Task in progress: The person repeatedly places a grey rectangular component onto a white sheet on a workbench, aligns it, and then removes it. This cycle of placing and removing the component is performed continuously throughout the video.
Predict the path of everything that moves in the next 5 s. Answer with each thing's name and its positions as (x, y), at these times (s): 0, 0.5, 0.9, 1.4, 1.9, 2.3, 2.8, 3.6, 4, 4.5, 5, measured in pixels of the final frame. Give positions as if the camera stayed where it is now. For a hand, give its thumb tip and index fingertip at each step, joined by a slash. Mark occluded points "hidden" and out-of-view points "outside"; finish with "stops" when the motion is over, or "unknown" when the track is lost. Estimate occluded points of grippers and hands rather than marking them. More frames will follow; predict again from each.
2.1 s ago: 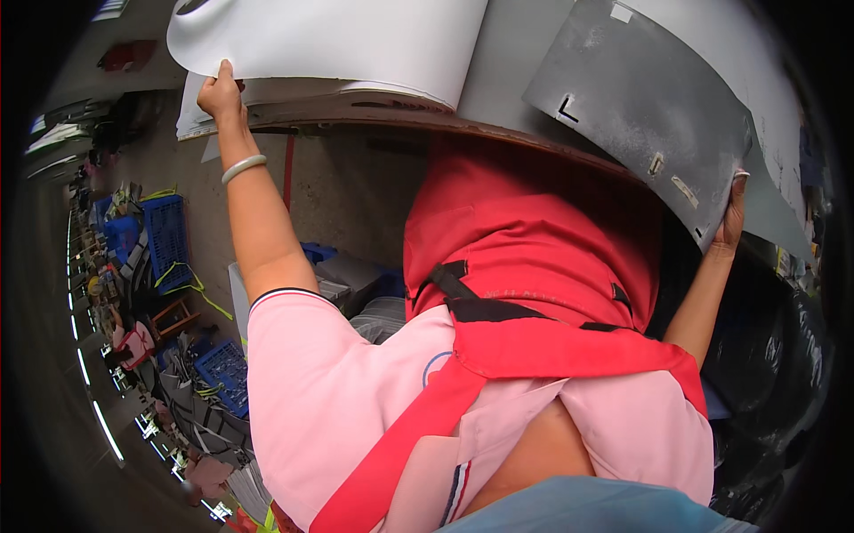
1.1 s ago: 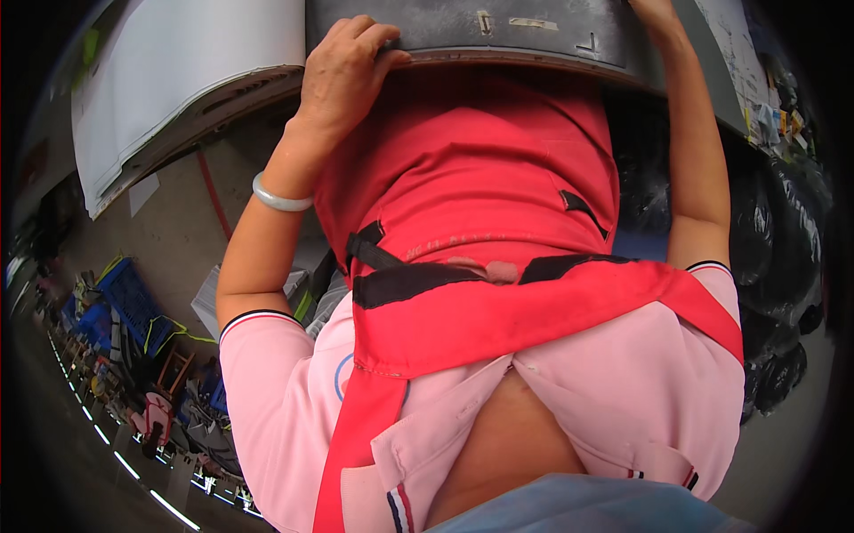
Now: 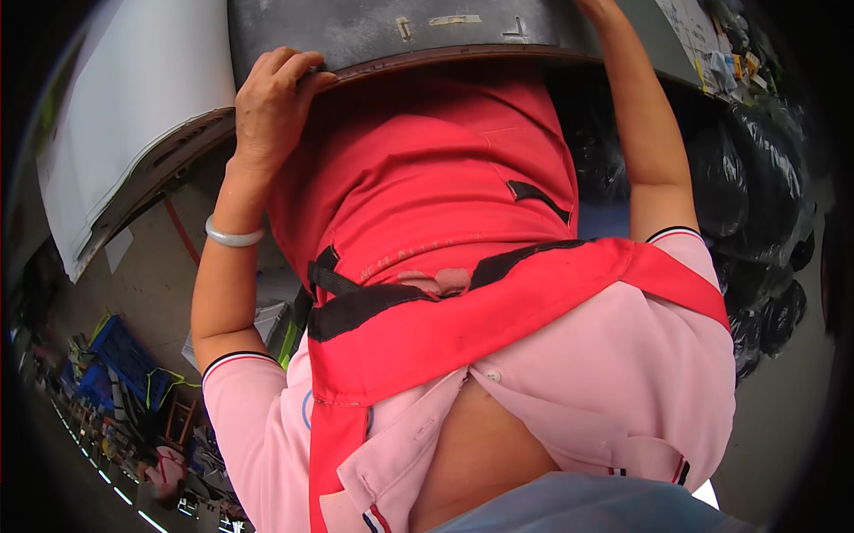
dark grey slotted template: (407, 23) (403, 22) (406, 20) (408, 25) (389, 12) outside outside outside outside outside outside
small white marking chalk: hidden hidden outside (518, 30) (530, 26) outside outside outside outside outside (322, 58)
left hand: (326, 73)/(318, 57) (362, 46)/(343, 37) outside outside outside (422, 5)/outside (423, 5)/outside (435, 4)/outside (440, 4)/outside (438, 2)/outside outside
right hand: outside outside outside (524, 27)/(526, 21) (527, 23)/(530, 26) outside outside outside outside outside (323, 33)/outside

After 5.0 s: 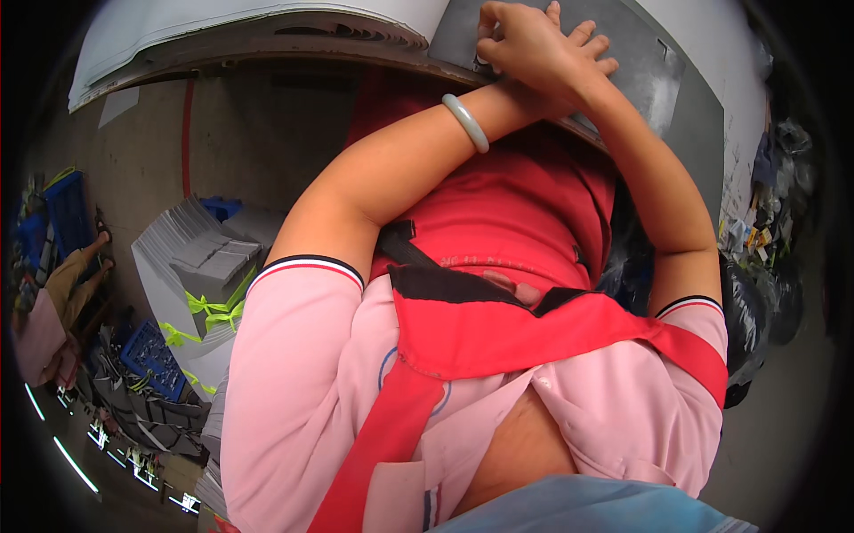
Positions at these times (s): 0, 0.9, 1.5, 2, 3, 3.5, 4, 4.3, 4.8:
dark grey slotted template: (567, 56) (564, 52) (576, 30) (620, 24) (630, 37) (599, 79) (603, 98) (598, 95) (588, 95)
small white marking chalk: (480, 59) (597, 22) hidden hidden hidden (731, 139) hidden hidden hidden
left hand: (599, 81)/(611, 58) (608, 76)/(618, 50) (611, 90)/(621, 83) (568, 110)/(573, 102) (614, 129)/(620, 119) (570, 103)/(581, 97) (560, 108)/(565, 101) (555, 95)/(567, 84) (533, 101)/(536, 84)
right hand: (500, 41)/(523, 18) (598, 33)/(599, 22) (675, 80)/(668, 73) (753, 131)/(741, 113) (719, 152)/(727, 129) (732, 148)/(719, 119) (732, 154)/(717, 119) (724, 150)/(710, 116) (720, 142)/(708, 112)

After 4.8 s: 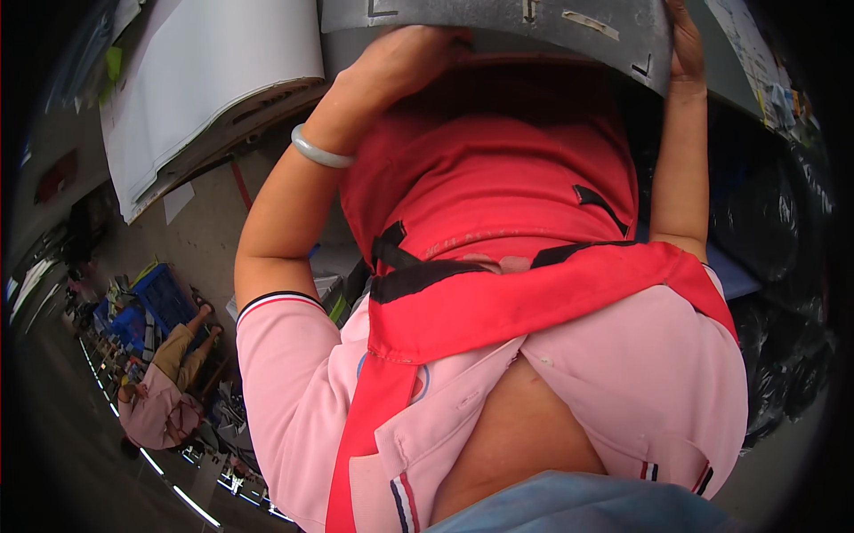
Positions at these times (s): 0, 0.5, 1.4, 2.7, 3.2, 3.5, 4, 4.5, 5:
dark grey slotted template: (520, 20) (516, 23) (506, 28) (505, 33) (506, 29) (538, 13) outside outside outside
long grey sheet with white backing: (344, 51) (344, 51) (344, 51) (344, 51) (344, 51) (344, 51) (378, 32) outside (231, 42)
left hand: (463, 55)/(460, 40) (450, 57)/(449, 45) (432, 52)/(452, 14) (434, 59)/(453, 29) (432, 50)/(439, 43) (558, 39)/(561, 36) (608, 12)/(606, 12) (133, 2)/outside (139, 136)/(144, 138)
right hand: outside outside outside outside outside outside (709, 40)/(682, 14) stops

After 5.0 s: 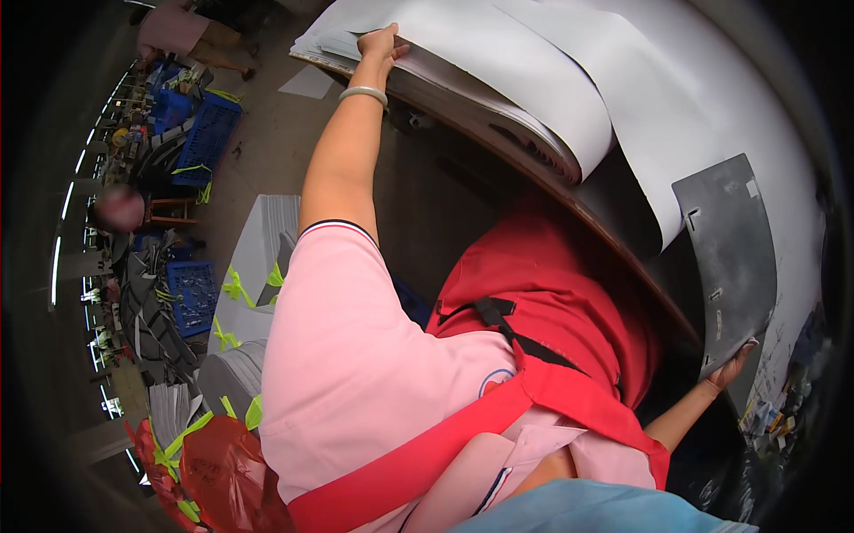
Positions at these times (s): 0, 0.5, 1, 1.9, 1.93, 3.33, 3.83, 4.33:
dark grey slotted template: (734, 260) (728, 254) (758, 292) (650, 241) (648, 239) (638, 249) (642, 240) (649, 214)
small white marking chalk: (753, 341) (750, 337) (758, 368) (731, 277) (729, 272) hidden hidden (724, 242)
long grey sheet with white backing: (507, 60) (475, 59) (508, 73) stops
left hand: (394, 23)/(393, 28) (381, 44)/(363, 45) (676, 223)/(653, 206) (630, 280)/(639, 275) (626, 271)/(634, 266) (607, 230)/(617, 221) stops
right hand: (751, 344)/(745, 320) (749, 344)/(745, 322) (757, 370)/(759, 346) (731, 282)/(728, 279) (725, 277)/(723, 277) (724, 249)/(723, 254) (722, 247)/(720, 251) (721, 242)/(722, 246)

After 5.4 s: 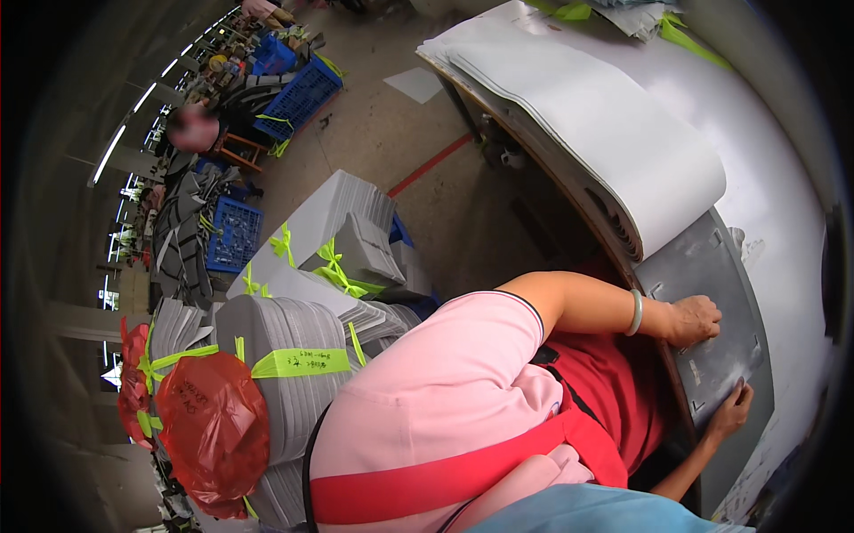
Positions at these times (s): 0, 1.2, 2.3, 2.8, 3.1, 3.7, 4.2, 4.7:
dark grey slotted template: (707, 320) (709, 322) (688, 342) (682, 344) (684, 339) (700, 320) (699, 321) (696, 310)
small white marking chalk: (741, 382) (743, 385) (702, 406) (704, 411) (694, 415) (757, 339) (757, 349) (724, 243)
right hand: (742, 382)/(743, 383) (744, 386)/(743, 385) (700, 407)/(701, 406) (701, 409)/(704, 406) (696, 411)/(698, 410) (758, 341)/(757, 343) (759, 348)/(763, 351) (726, 242)/(728, 245)

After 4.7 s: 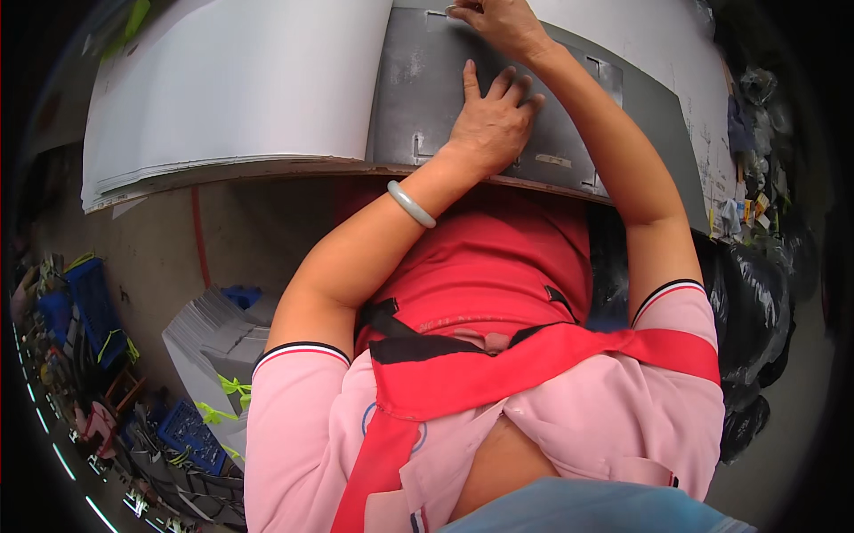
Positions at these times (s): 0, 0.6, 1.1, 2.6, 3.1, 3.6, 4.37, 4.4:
dark grey slotted template: (491, 96) (493, 96) (503, 104) (527, 90) (549, 50) (572, 55) (562, 53) (547, 49)
small white marking chalk: (454, 11) (439, 14) (432, 98) (620, 88) (660, 81) (670, 94) (730, 136) (718, 123)
long grey sheet with white backing: (660, 133) (660, 133) (660, 133) (660, 133) (660, 133) (660, 133) (268, 30) (248, 51)
left hand: (525, 116)/(538, 95) (530, 115)/(536, 96) (534, 111)/(533, 90) (535, 115)/(540, 95) (553, 191)/(556, 181) (537, 154)/(532, 147) (121, 95)/(126, 89) (106, 125)/(110, 119)
right hand: (455, 7)/(461, 6) (445, 2)/(446, 4) (432, 92)/(436, 86) (617, 90)/(618, 95) (662, 86)/(647, 80) (673, 104)/(660, 90) (721, 140)/(696, 111) (716, 133)/(688, 105)

